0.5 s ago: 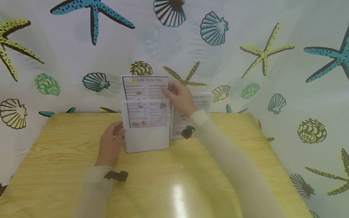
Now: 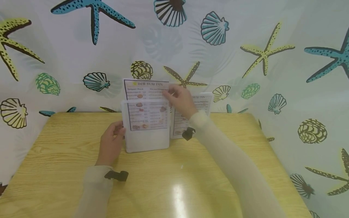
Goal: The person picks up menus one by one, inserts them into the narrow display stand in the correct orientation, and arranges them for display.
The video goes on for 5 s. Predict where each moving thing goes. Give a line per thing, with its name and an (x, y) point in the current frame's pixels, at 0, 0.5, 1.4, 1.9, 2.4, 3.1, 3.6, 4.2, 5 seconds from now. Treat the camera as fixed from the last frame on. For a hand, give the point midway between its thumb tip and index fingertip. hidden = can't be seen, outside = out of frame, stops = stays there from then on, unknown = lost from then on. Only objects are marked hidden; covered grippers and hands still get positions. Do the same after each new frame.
dim sum menu sheet: (147, 105) (147, 106) (147, 111) (147, 112) (147, 115) (146, 124) stops
right hand: (155, 93) (156, 93) (155, 95) (155, 94) (156, 95) (155, 99) (153, 101) (166, 104) (200, 117)

